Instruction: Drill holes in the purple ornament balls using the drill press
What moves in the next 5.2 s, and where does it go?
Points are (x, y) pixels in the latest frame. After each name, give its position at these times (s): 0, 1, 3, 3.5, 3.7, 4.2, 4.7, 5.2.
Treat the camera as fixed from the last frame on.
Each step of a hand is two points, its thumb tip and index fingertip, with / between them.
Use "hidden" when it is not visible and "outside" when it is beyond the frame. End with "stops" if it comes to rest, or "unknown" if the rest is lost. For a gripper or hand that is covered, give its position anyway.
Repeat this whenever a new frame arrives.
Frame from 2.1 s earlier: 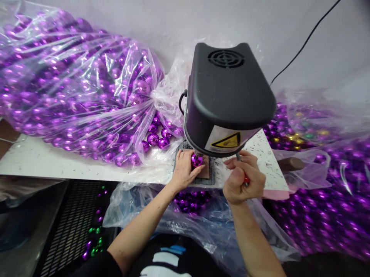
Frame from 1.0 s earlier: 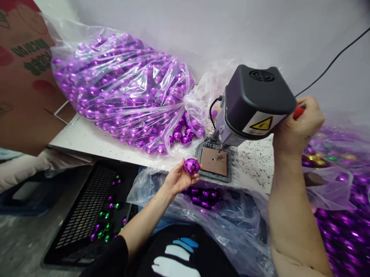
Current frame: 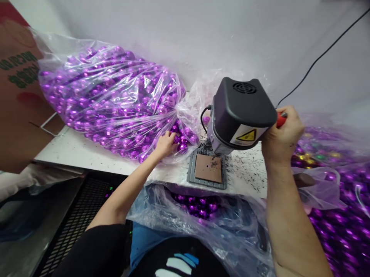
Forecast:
purple ornament ball: (175, 141) (195, 165) (192, 168) (193, 169) (193, 168) (200, 165) (208, 162) (210, 163)
left hand: (176, 143)/(177, 135) (198, 166)/(197, 159) (195, 170)/(187, 161) (196, 172)/(187, 162) (196, 170)/(188, 160) (204, 169)/(200, 157) (211, 167)/(209, 156) (213, 168)/(211, 157)

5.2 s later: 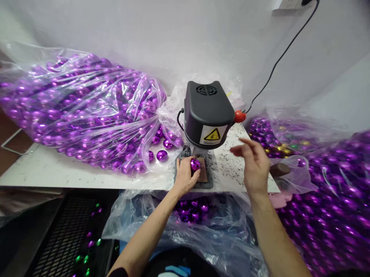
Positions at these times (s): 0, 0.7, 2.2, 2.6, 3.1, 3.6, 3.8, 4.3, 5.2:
drill press lever with red handle: (239, 116) (246, 142) (233, 169) (246, 148) (243, 116) stops
purple ornament ball: (195, 165) (196, 165) (195, 165) (195, 165) (192, 191) hidden hidden hidden hidden
left hand: (198, 169)/(196, 159) (199, 168)/(196, 161) (199, 167)/(194, 160) (199, 168)/(195, 161) (199, 197)/(195, 182) (186, 214)/(187, 195) (186, 216)/(187, 201) (173, 194)/(177, 194) (159, 157)/(167, 150)
right hand: (243, 144)/(239, 138) (236, 130)/(235, 139) (223, 162)/(224, 156) (233, 141)/(231, 143) (229, 109)/(234, 119) (226, 110)/(231, 119) stops

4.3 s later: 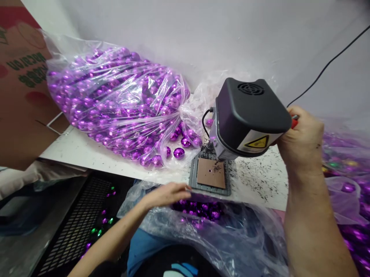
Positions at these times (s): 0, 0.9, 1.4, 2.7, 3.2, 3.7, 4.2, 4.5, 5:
drill press lever with red handle: (293, 122) (293, 122) (295, 121) (292, 122) (294, 122) (295, 122) (292, 121) (299, 145) (286, 173)
purple ornament ball: (179, 153) (183, 157) (193, 170) (208, 168) (212, 167) stops
left hand: (189, 195)/(192, 195) (181, 155)/(188, 149) (191, 169)/(196, 163) (212, 174)/(208, 160) (218, 173)/(214, 161) stops
right hand: (269, 115)/(276, 123) (268, 115)/(275, 124) (270, 111)/(278, 122) (271, 110)/(275, 123) (273, 110)/(276, 123) (273, 110)/(278, 123) (274, 107)/(277, 123) (286, 127)/(278, 141) (274, 163)/(269, 161)

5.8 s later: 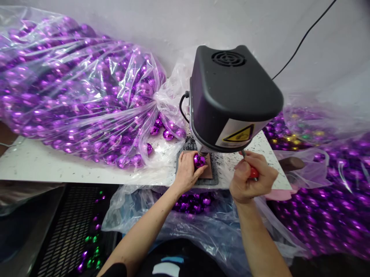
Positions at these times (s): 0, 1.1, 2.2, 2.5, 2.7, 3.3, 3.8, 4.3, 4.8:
drill press lever with red handle: (253, 172) (278, 103) (277, 103) (277, 102) (278, 101) (279, 101) (286, 127) (263, 169) (255, 172)
purple ornament ball: (199, 160) (192, 208) hidden hidden hidden hidden hidden hidden hidden
purple ornament ball: (168, 135) (168, 135) (166, 152) (179, 163) (185, 164) (198, 161) stops
left hand: (204, 164)/(199, 156) (198, 217)/(199, 197) (163, 150)/(170, 143) (176, 158)/(181, 155) (188, 166)/(187, 158) (202, 167)/(199, 154) stops
right hand: (239, 164)/(244, 158) (262, 85)/(261, 107) (262, 87)/(262, 106) (260, 86)/(261, 104) (260, 85)/(261, 104) (263, 85)/(263, 105) (275, 106)/(262, 123) (247, 159)/(249, 156) (244, 165)/(243, 162)

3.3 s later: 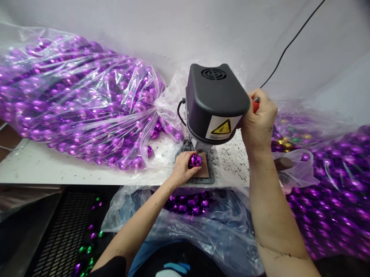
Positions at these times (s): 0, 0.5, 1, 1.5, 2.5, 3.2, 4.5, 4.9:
drill press lever with red handle: (256, 105) (261, 124) (248, 160) (242, 164) (257, 107) stops
purple ornament ball: (195, 161) (195, 160) (196, 160) (196, 161) (193, 182) hidden hidden hidden
purple ornament ball: (149, 152) (149, 152) (149, 152) (149, 152) (149, 152) (146, 146) (180, 164) (186, 162)
left hand: (200, 166)/(197, 154) (201, 166)/(196, 155) (201, 166)/(196, 156) (202, 166)/(196, 156) (200, 190)/(195, 171) (150, 150)/(153, 148) (184, 163)/(181, 160) (193, 166)/(187, 155)
right hand: (242, 92)/(244, 108) (251, 108)/(245, 122) (236, 153)/(237, 150) (233, 158)/(232, 156) (245, 92)/(246, 109) (243, 94)/(246, 109) (244, 90)/(246, 107) (245, 88)/(246, 107)

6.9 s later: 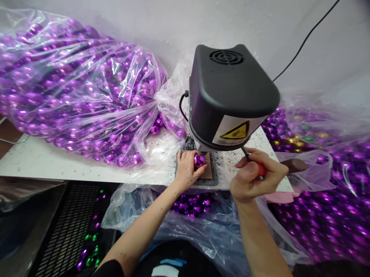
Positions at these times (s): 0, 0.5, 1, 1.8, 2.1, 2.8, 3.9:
drill press lever with red handle: (260, 169) (253, 173) (287, 118) (281, 103) (280, 101) stops
purple ornament ball: hidden hidden hidden (152, 131) (152, 131) (166, 146) (194, 160)
left hand: (204, 163)/(199, 156) (204, 163)/(199, 154) (204, 164)/(199, 154) (140, 157)/(136, 152) (147, 151)/(147, 150) (161, 140)/(168, 143) (200, 168)/(196, 154)
right hand: (244, 163)/(249, 158) (241, 165)/(238, 162) (274, 108)/(260, 117) (265, 82)/(264, 105) (264, 83)/(264, 105) (268, 83)/(262, 102) (267, 80)/(260, 104)

